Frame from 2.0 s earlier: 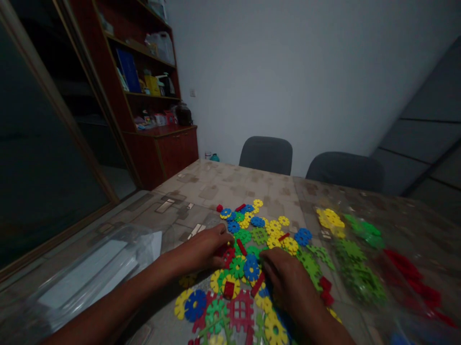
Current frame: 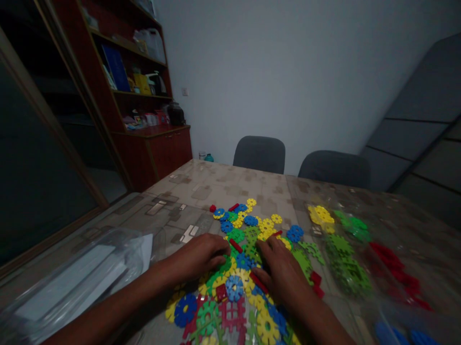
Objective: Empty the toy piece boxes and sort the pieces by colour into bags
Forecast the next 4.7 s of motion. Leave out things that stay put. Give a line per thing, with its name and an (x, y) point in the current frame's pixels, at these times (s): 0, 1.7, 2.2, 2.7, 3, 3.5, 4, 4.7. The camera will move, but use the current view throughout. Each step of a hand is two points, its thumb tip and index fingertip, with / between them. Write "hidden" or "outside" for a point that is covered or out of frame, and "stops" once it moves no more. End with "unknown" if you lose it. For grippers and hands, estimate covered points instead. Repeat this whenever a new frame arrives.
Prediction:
green square window piece: hidden (291, 313) (245, 273) (241, 260) (242, 263) (246, 263) (257, 274) (351, 246)
green square toothed piece: (301, 263) (301, 263) (301, 263) (295, 264) (292, 270) (256, 274) (260, 279) (353, 248)
left hand: (223, 261)/(226, 263) (236, 271)/(242, 273) (238, 283)/(242, 275) (234, 259)/(246, 250) (235, 261)/(244, 256) (240, 270)/(240, 264) (244, 278)/(249, 266) (239, 268)/(246, 263)
right hand: (258, 268)/(256, 251) (288, 327)/(283, 304) (249, 271)/(244, 271) (293, 276)/(290, 265) (294, 271)/(287, 268) (260, 263)/(264, 262) (264, 259)/(258, 257) (362, 233)/(357, 238)

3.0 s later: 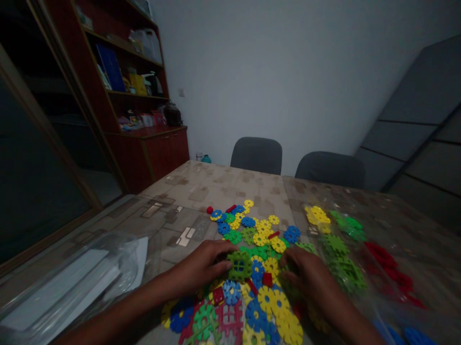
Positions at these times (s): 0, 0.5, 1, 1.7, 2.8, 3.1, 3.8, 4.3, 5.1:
green square window piece: (239, 265) (243, 265) (254, 276) (347, 246) (335, 244) stops
green square toothed piece: (290, 271) (252, 276) (255, 281) (348, 248) (336, 246) (334, 243) stops
left hand: (232, 263)/(241, 258) (237, 272)/(238, 266) (242, 280)/(246, 268) (236, 270)/(243, 265) stops
right hand: (291, 272)/(284, 269) (258, 264)/(261, 263) (261, 261)/(255, 259) (357, 233)/(353, 238) (353, 250)/(334, 244) (352, 243)/(335, 233) (288, 329)/(276, 315) (264, 320)/(258, 296) (262, 286)/(257, 281)

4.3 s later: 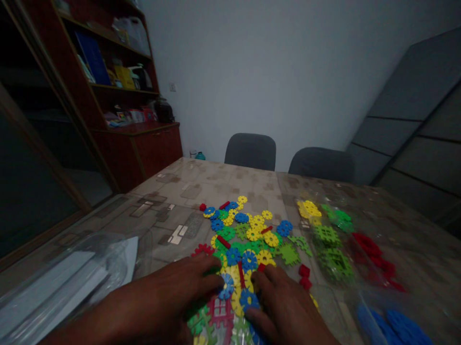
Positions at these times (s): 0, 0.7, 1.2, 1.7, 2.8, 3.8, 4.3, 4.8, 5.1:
yellow flower disc: hidden hidden hidden hidden hidden (216, 289) (221, 304) (227, 303) (229, 281)
yellow flower disc: hidden hidden hidden hidden (279, 320) (272, 309) (266, 306) (260, 304) (263, 284)
left hand: outside/(226, 287) (204, 328)/(230, 300) unknown
right hand: (256, 312)/(251, 289) (254, 280)/(250, 275) (264, 273)/(269, 290) (288, 307)/(282, 311) (298, 336)/(276, 305) (290, 318)/(262, 301) unknown

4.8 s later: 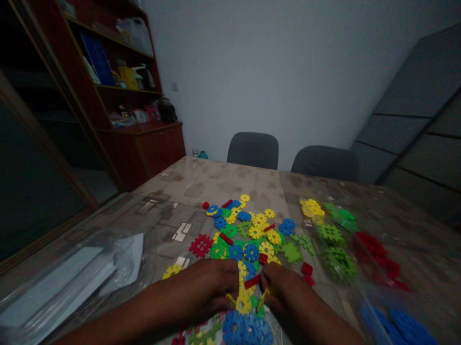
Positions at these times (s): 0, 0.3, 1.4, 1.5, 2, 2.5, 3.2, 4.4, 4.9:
yellow flower disc: (230, 299) (232, 277) (325, 197) (324, 197) hidden hidden hidden hidden hidden
yellow flower disc: (262, 300) (265, 281) (325, 197) (324, 197) hidden hidden hidden hidden hidden
left hand: (231, 307)/(232, 308) (232, 283)/(234, 286) (227, 252)/(234, 247) (225, 248)/(231, 244) (173, 270)/(189, 252) (185, 285)/(203, 261) (194, 265)/(212, 250) (197, 278)/(207, 262) (187, 316)/(208, 294)
right hand: (274, 302)/(267, 296) (263, 288)/(263, 285) (326, 193)/(330, 197) (322, 191)/(326, 193) (299, 244)/(292, 232) (253, 330)/(236, 315) (189, 317)/(194, 322) (225, 323)/(224, 305) (225, 314)/(228, 299)

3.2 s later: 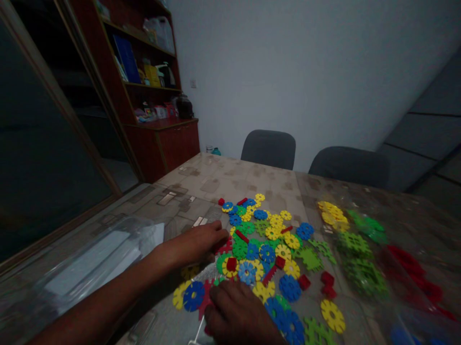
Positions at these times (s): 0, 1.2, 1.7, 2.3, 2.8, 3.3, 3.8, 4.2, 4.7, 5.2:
red toothed piece: (205, 297) (205, 297) (205, 297) (221, 292) (230, 252) (237, 249) (242, 274) (250, 282) (390, 241) (411, 256)
red square window piece: (239, 299) (239, 299) (239, 299) (239, 299) (235, 281) (240, 272) (243, 276) (249, 283) (389, 241) (411, 256)
left hand: (211, 259)/(227, 246) (214, 272)/(223, 258) (205, 307)/(224, 289) (214, 287)/(227, 279) (225, 255)/(223, 258) (232, 252)/(231, 256) unknown
right hand: (206, 309)/(210, 314) (240, 320)/(240, 302) (240, 311)/(243, 297) (241, 310)/(238, 283) (242, 308)/(237, 279) (248, 283)/(245, 284) (253, 274)/(249, 278) (253, 280)/(245, 263) (405, 233)/(388, 228) (424, 249)/(418, 251)

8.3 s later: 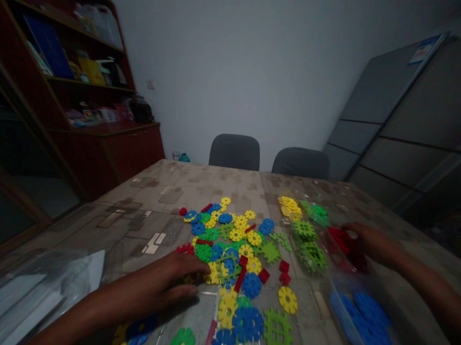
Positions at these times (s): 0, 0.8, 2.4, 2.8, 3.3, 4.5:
left hand: (197, 292)/(211, 278) (198, 293)/(211, 283) (189, 276)/(200, 269) (190, 277)/(203, 270) (191, 278)/(204, 270) (172, 242)/(182, 236)
right hand: (356, 240)/(343, 236) (350, 241)/(347, 247) (372, 264)/(362, 263) unknown

